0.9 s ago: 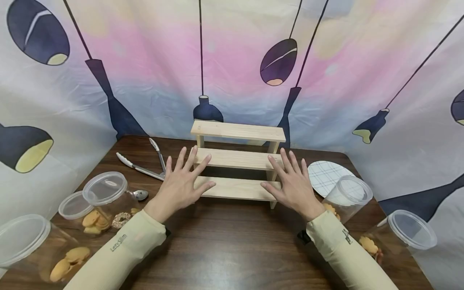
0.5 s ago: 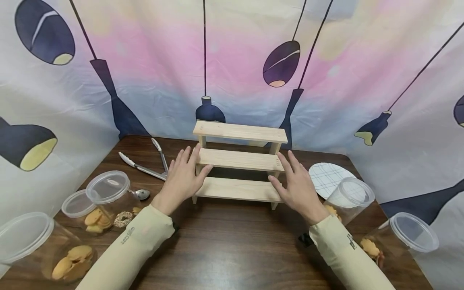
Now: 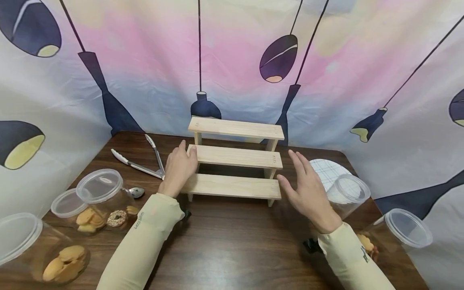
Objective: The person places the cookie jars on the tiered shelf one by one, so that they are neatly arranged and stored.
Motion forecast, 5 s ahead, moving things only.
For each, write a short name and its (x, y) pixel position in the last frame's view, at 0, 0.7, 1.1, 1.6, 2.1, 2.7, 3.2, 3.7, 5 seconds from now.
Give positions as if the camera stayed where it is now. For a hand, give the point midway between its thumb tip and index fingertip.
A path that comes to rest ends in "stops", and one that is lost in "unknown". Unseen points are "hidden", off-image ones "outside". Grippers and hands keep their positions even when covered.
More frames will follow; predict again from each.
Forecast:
tall clear jar of round cookies: (339, 201) (339, 201) (339, 201) (339, 201) (332, 202) (333, 203) (329, 199) (315, 174) (246, 98)
right hand: (280, 164) (334, 158) (335, 169) (334, 176) (335, 181) (335, 182) (330, 174) (317, 148) (239, 65)

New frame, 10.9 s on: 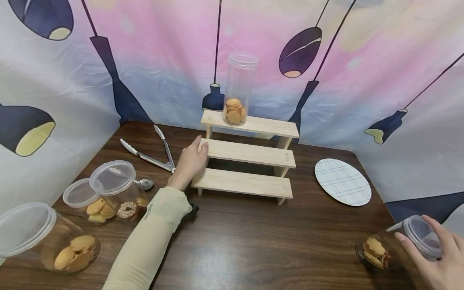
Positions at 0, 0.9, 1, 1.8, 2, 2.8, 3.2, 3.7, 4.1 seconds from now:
tall clear jar of sandwich biscuits: (397, 245) (398, 245) (397, 244) (386, 217) (374, 199) (337, 137) (317, 118) (296, 103) (286, 97)
right hand: (416, 226) (416, 223) (415, 223) (405, 193) (389, 177) (347, 110) (321, 87) (296, 72) (287, 65)

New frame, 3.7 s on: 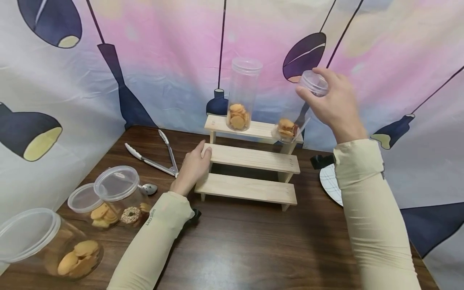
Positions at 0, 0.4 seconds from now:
tall clear jar of sandwich biscuits: (299, 108) (290, 102)
right hand: (300, 77) (290, 70)

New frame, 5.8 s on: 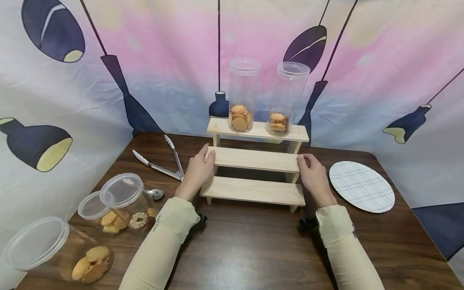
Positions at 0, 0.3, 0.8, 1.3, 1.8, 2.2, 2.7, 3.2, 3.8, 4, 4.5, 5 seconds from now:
left hand: (205, 145) (205, 144) (205, 144) (204, 142) (203, 145) (196, 152) (167, 164) (141, 175) (134, 181) stops

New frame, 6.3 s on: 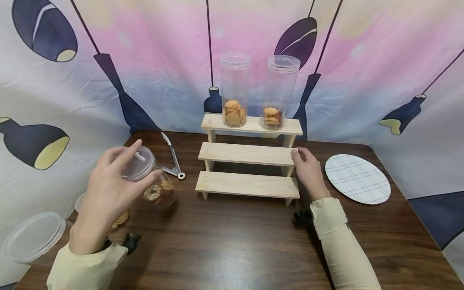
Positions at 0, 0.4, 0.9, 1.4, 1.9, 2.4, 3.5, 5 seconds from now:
clear jar with sprinkled ring cookie: (150, 180) (174, 158) (210, 132) (229, 130) (234, 128) stops
left hand: (144, 157) (171, 131) (213, 106) (234, 104) (240, 102) (239, 101) (240, 102) (228, 102)

